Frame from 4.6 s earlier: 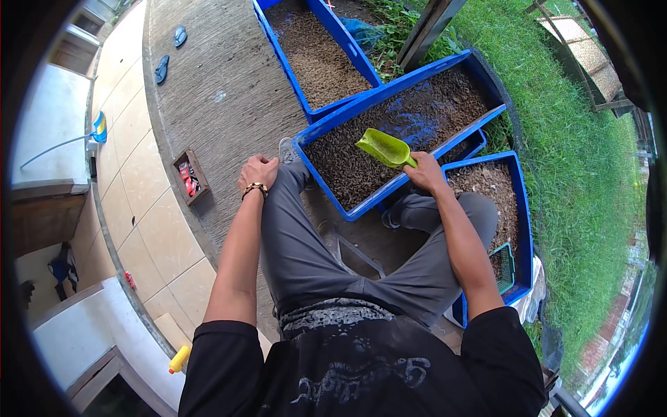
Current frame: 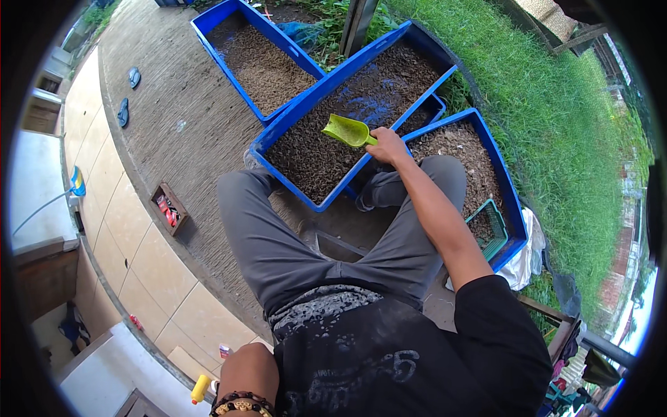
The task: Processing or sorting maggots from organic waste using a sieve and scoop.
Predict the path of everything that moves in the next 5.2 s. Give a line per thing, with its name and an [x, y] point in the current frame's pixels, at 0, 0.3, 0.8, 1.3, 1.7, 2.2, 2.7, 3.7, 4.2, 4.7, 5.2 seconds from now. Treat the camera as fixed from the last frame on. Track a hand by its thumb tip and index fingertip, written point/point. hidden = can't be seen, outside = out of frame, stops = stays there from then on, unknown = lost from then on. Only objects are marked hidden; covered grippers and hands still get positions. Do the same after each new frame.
lime green plastic scoop: [351, 131] [351, 132] [352, 134] [351, 132] [350, 132] [352, 134] [352, 132] [352, 138] [352, 135] [352, 136] [313, 161]
left hand: [254, 405]/outside [235, 394]/outside unknown
right hand: [370, 147]/[371, 139] [370, 145]/[372, 139] [371, 146]/[371, 140] [369, 146]/[373, 141] [370, 147]/[370, 138] [371, 148]/[372, 141] [372, 148]/[373, 142] [375, 154]/[378, 148] [371, 151]/[375, 145] [366, 146]/[372, 148] [339, 175]/[335, 167]

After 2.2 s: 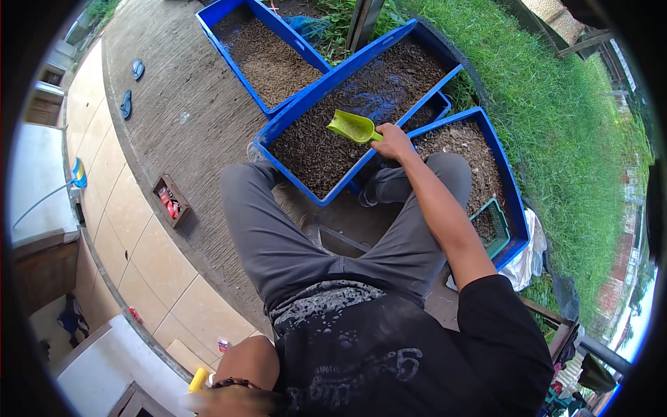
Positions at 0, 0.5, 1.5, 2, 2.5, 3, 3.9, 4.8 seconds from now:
lime green plastic scoop: [355, 128] [356, 127] [356, 133] [356, 130] [356, 131] [315, 155] [330, 160] [326, 161]
right hand: [375, 143]/[375, 136] [376, 144]/[377, 137] [379, 149]/[382, 143] [374, 146]/[379, 140] [370, 141]/[376, 144] [341, 170]/[338, 161] [344, 158]/[351, 158] [338, 160]/[345, 161]

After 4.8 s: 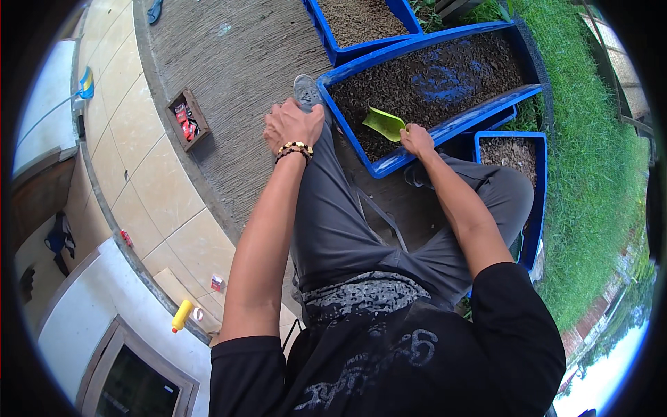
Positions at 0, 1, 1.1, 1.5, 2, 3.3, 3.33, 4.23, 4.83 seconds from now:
lime green plastic scoop: [387, 125] [377, 116] [376, 112] [368, 109] [372, 114] [535, 221] [534, 215] [454, 94] [447, 100]
right hand: [401, 130]/[406, 132] [396, 117]/[401, 117] [395, 112]/[400, 111] [389, 104]/[389, 99] [395, 111]/[394, 107] [542, 235]/[538, 242] [538, 229]/[534, 236] [469, 110]/[472, 119] [463, 113]/[466, 119]

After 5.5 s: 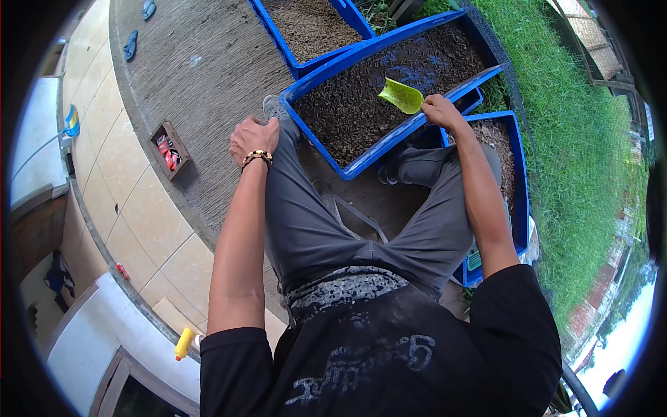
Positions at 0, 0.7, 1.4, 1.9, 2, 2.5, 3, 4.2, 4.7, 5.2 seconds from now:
lime green plastic scoop: [403, 97] [403, 99] [403, 99] [403, 99] [403, 99] [400, 106] [391, 116] [367, 124] [389, 108] [466, 65]
right hand: [423, 107]/[425, 110] [422, 106]/[427, 112] [421, 108]/[426, 113] [422, 111]/[424, 115] [421, 110]/[425, 114] [422, 115]/[423, 109] [403, 123]/[407, 122] [380, 133]/[383, 132] [401, 126]/[402, 121] [466, 102]/[479, 98]

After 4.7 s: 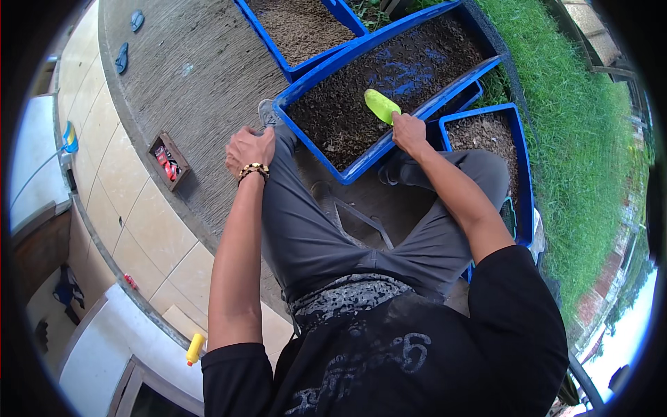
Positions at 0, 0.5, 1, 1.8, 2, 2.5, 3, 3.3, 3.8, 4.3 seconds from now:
lime green plastic scoop: [384, 107] [461, 61] [498, 247] [481, 275] [494, 280] [550, 227] [546, 224] [552, 218] [563, 225] [570, 222]
green plastic sieve basket: [509, 218] [509, 218] [509, 218] [502, 234] [510, 235] [540, 235] stops
left hand: [267, 131]/[254, 136] [261, 132]/[246, 135] [237, 129]/[225, 131] [244, 125]/[231, 123] [245, 125]/[231, 124] [245, 127]/[234, 125] [246, 128]/[236, 127] stops
right hand: [397, 125]/[398, 120] [462, 100]/[476, 95] [482, 236]/[480, 242] [472, 254]/[468, 264] [482, 257]/[477, 267] [533, 237]/[536, 236] [532, 240]/[539, 234] [539, 240]/[543, 235] [549, 243]/[552, 239] [556, 241]/[560, 239]

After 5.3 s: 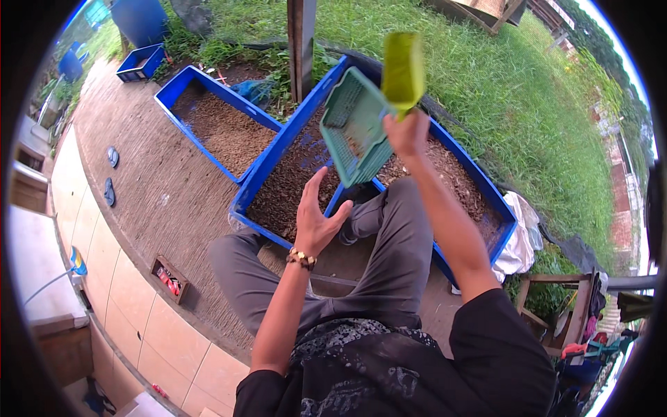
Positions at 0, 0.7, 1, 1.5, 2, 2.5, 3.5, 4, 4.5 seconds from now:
lime green plastic scoop: [403, 73] [358, 148] [333, 157] [310, 171] [321, 164] [326, 161] [358, 156] [348, 142] [334, 143]
green plastic sieve basket: [356, 126] [276, 193] [271, 198] [269, 200] [271, 200] [271, 195] [293, 185] [279, 160] [216, 160]
left hand: [347, 202]/[326, 171] [253, 206]/[264, 205] [239, 217]/[254, 213] [242, 216]/[255, 213] [244, 214]/[258, 213] [242, 214]/[254, 214] [302, 233]/[300, 228] [267, 196]/[250, 194] [227, 202]/[215, 205]
right hand: [388, 116]/[394, 115] [339, 174]/[344, 182] [330, 193]/[337, 190] [322, 200]/[329, 197] [322, 201]/[327, 198] [323, 196]/[328, 191] [335, 189]/[349, 189] [319, 182]/[333, 181] [336, 158]/[338, 168]

